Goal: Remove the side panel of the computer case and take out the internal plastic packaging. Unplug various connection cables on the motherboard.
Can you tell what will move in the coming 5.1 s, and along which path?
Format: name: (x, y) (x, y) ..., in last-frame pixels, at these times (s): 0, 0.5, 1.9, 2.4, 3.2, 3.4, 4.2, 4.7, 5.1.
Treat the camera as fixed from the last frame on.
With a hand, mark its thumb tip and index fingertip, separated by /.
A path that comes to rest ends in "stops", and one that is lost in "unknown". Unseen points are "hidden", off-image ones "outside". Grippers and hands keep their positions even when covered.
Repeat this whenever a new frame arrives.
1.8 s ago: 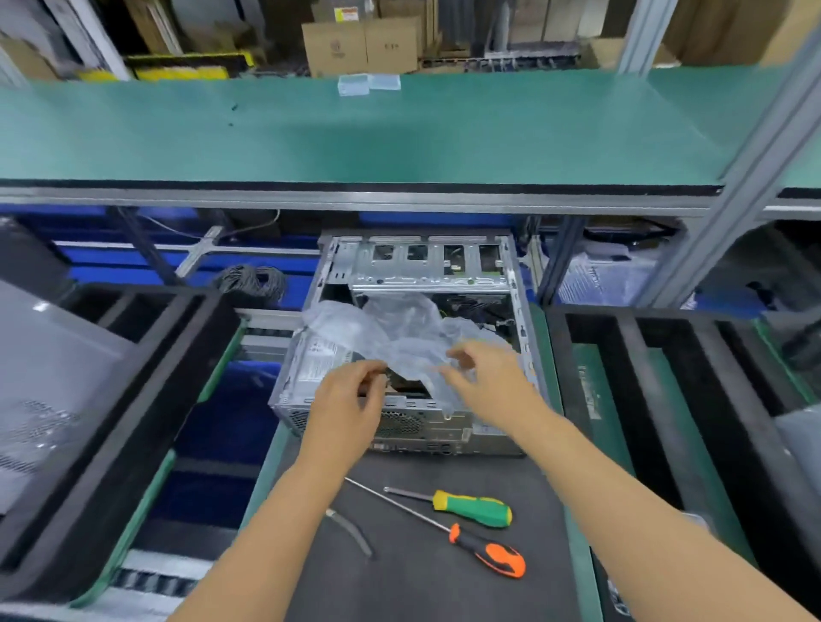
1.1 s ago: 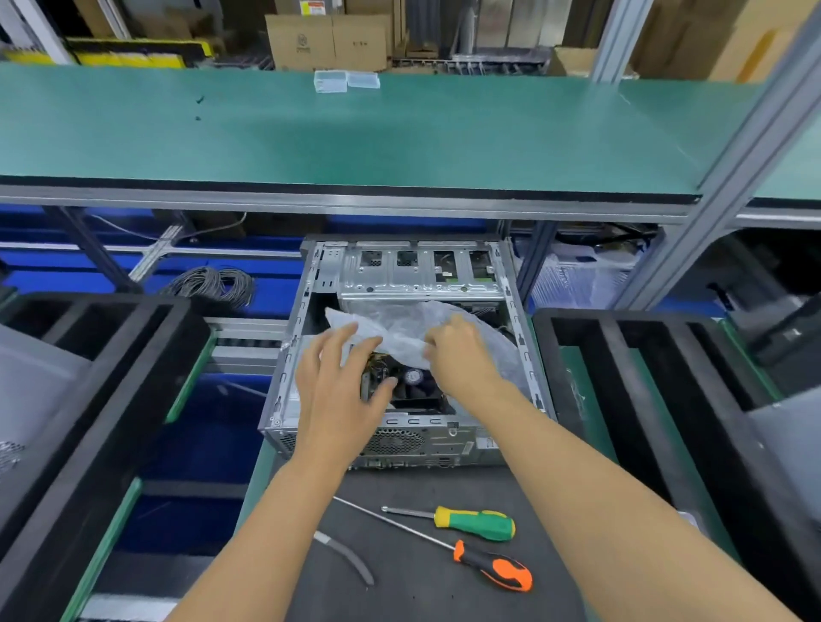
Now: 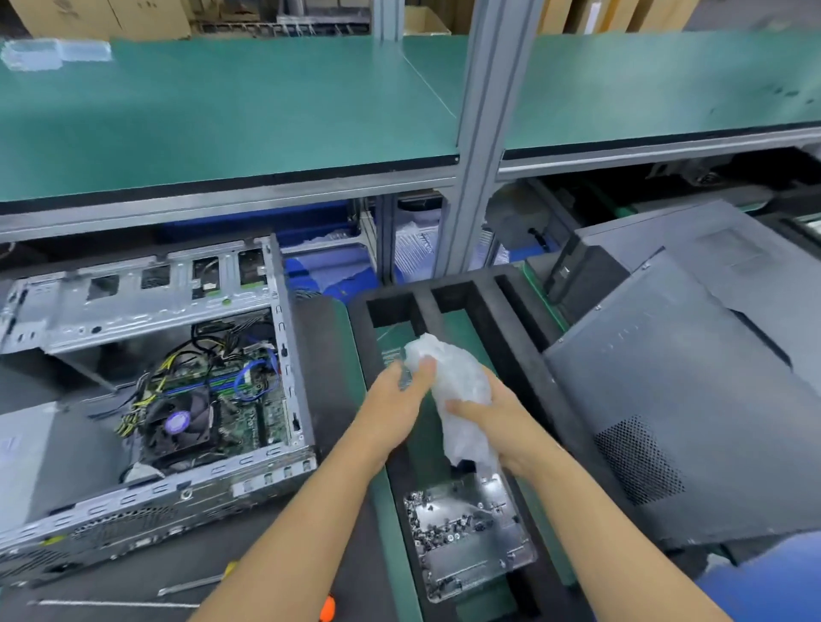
translucent white plastic packaging: (455, 391) (405, 235) (257, 104) stops
open metal computer case: (148, 398) (148, 398) (121, 394) (134, 433) (135, 424) stops
left hand: (431, 353)/(439, 354) (317, 326)/(320, 316) (167, 437)/(141, 480) (199, 476)/(163, 521) (179, 478)/(183, 480) (200, 452)/(200, 442) (231, 388)/(237, 377) (223, 349)/(228, 359) (254, 331)/(251, 351)
right hand: (440, 394)/(446, 355) (391, 223)/(416, 223) (176, 512)/(229, 475) (227, 531)/(264, 513) (248, 455)/(246, 460) (285, 435)/(268, 439) (255, 439)/(268, 415) (286, 339)/(259, 363) (280, 336)/(267, 349)

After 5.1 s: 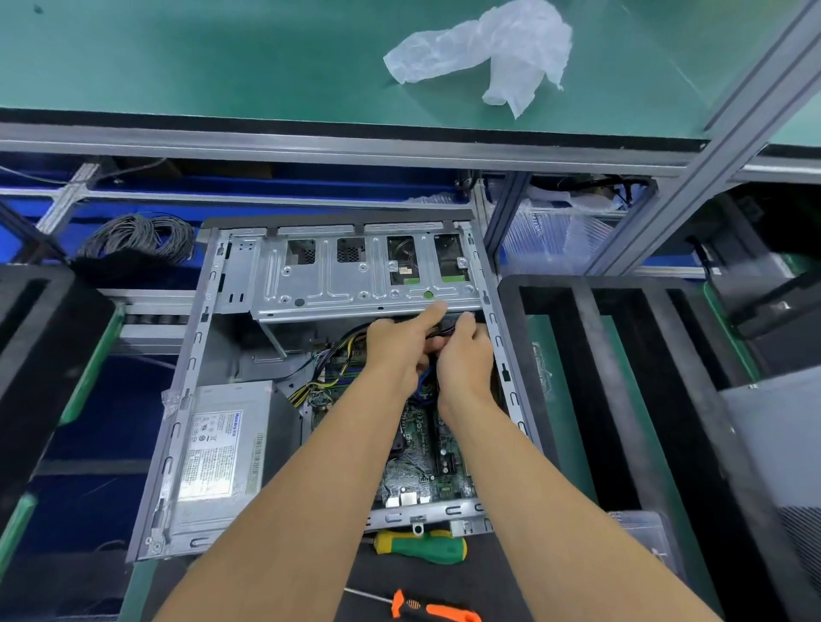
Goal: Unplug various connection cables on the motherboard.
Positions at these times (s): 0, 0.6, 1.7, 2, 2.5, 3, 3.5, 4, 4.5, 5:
left hand: (447, 305)/(432, 323) (448, 311)/(434, 328) (436, 311)/(392, 317) (418, 308)/(409, 322) (424, 299)/(417, 315) (422, 298)/(413, 315) (420, 299)/(408, 317) (420, 300)/(406, 314) (416, 316)/(406, 328) (364, 333)/(360, 355)
right hand: (468, 315)/(445, 323) (460, 313)/(439, 332) (454, 380)/(445, 377) (442, 384)/(449, 373) (452, 311)/(429, 343) (446, 312)/(439, 329) (443, 314)/(428, 328) (437, 343)/(421, 346) (435, 380)/(432, 377) (444, 422)/(434, 420)

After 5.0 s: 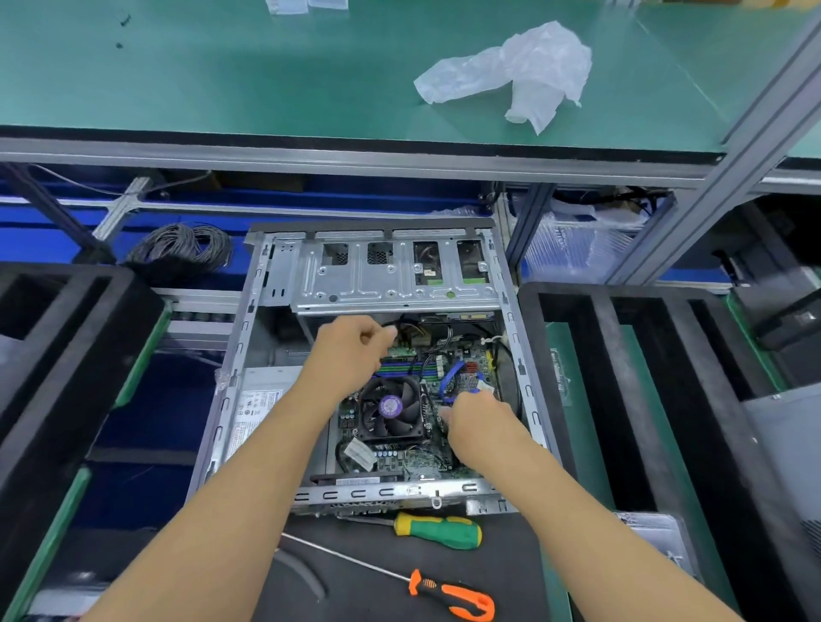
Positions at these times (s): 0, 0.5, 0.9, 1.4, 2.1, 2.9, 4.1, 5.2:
blue SATA cable: (450, 376) (448, 371) (445, 374) (446, 378) (443, 393) (473, 360) (687, 435) (660, 416)
left hand: (391, 327)/(387, 348) (440, 352)/(432, 335) (424, 350)/(425, 351) (429, 356)/(425, 351) (428, 355)/(424, 350) (461, 363)/(461, 368) (472, 365)/(478, 372) (410, 385)/(414, 368)
right hand: (462, 414)/(453, 413) (485, 426)/(475, 407) (476, 381)/(479, 346) (476, 367)/(465, 357) (476, 373)/(464, 353) (484, 344)/(467, 373) (715, 447)/(665, 437) (455, 429)/(464, 432)

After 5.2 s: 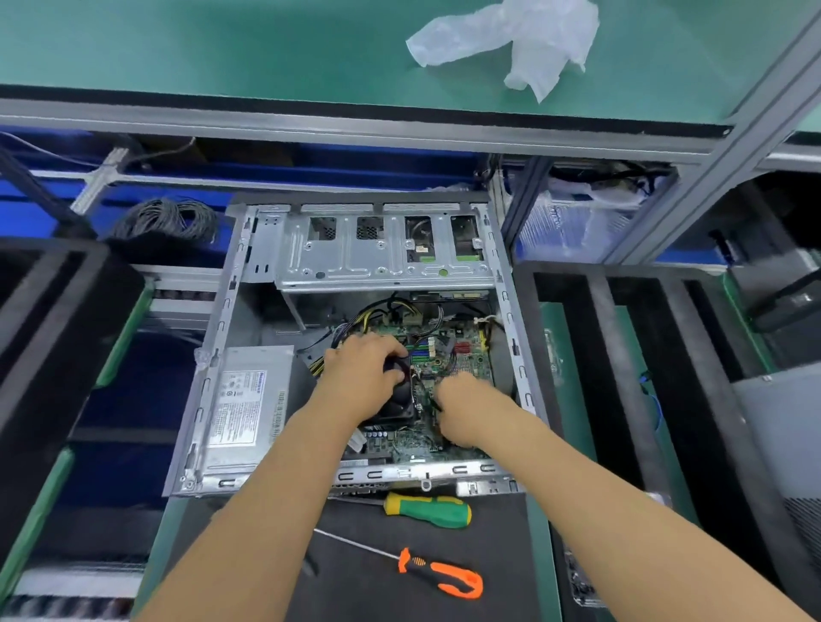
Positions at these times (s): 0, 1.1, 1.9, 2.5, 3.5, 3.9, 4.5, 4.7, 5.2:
short black cable with white label: (430, 385) (439, 340) (432, 339) (431, 341) (428, 344) (428, 346) (404, 331) (416, 331) (449, 381)
left hand: (401, 366)/(405, 348) (411, 336)/(410, 329) (370, 340)/(377, 303) (399, 320)/(387, 309) (379, 322)/(389, 312) (399, 322)/(393, 302) (379, 305)/(393, 304) (380, 297)/(394, 297) (435, 334)/(447, 344)
right hand: (447, 411)/(455, 414) (491, 350)/(468, 374) (453, 361)/(450, 344) (436, 345)/(444, 337) (435, 345)/(441, 334) (437, 346)/(441, 334) (465, 349)/(455, 327) (466, 333)/(445, 323) (452, 377)/(466, 395)

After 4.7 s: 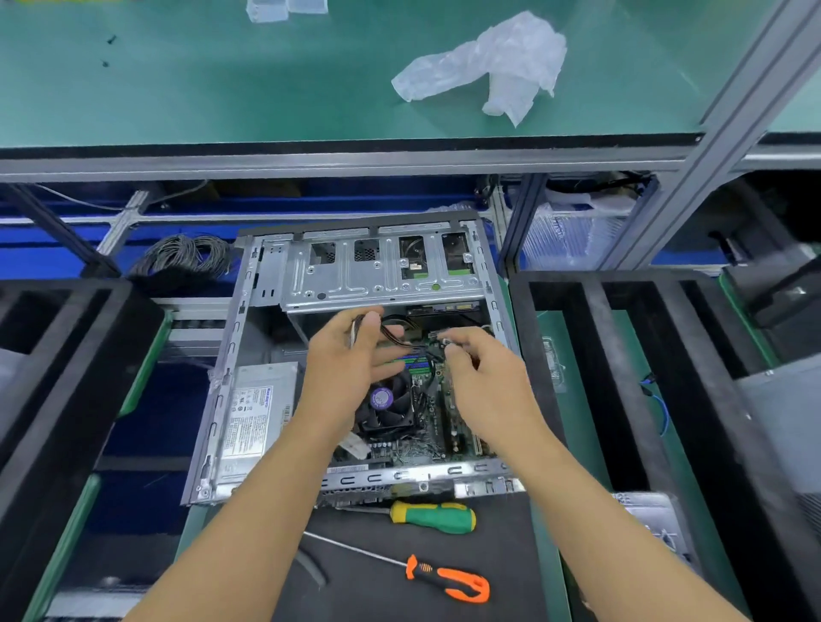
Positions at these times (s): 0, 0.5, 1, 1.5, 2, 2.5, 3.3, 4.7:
short black cable with white label: (404, 341) (432, 374) (476, 423) (564, 377) (644, 377) (667, 400) (652, 399) (652, 399)
left hand: (372, 313)/(386, 312) (420, 343)/(433, 352) (511, 454)/(487, 400) (578, 431)/(579, 335) (584, 365)/(587, 354) (468, 337)/(476, 334) (417, 454)/(398, 436) (404, 452)/(392, 428)
right hand: (453, 342)/(434, 334) (437, 381)/(454, 399) (488, 376)/(457, 403) (584, 352)/(595, 392) (695, 400)/(674, 406) (714, 406)/(675, 411) (438, 414)/(435, 415) (418, 439)/(436, 450)

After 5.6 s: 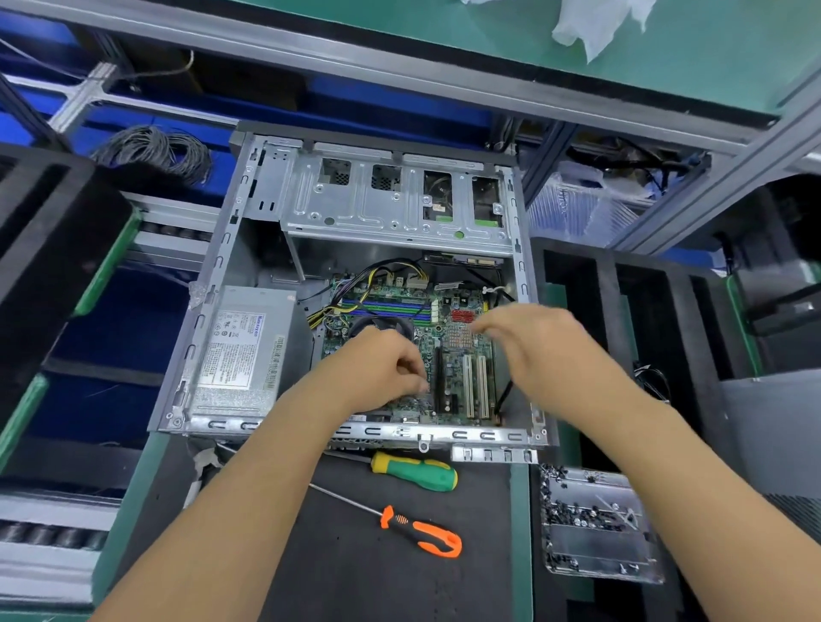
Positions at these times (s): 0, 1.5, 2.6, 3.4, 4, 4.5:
left hand: (426, 384)/(425, 386) (520, 391)/(482, 406) (507, 409)/(494, 389) (510, 387)/(486, 403) (484, 402)/(474, 400) (469, 330)/(479, 332)
right hand: (500, 333)/(465, 323) (536, 269)/(514, 303) (531, 269)/(514, 302) (533, 266)/(517, 301) (531, 265)/(514, 302) (543, 270)/(515, 308)

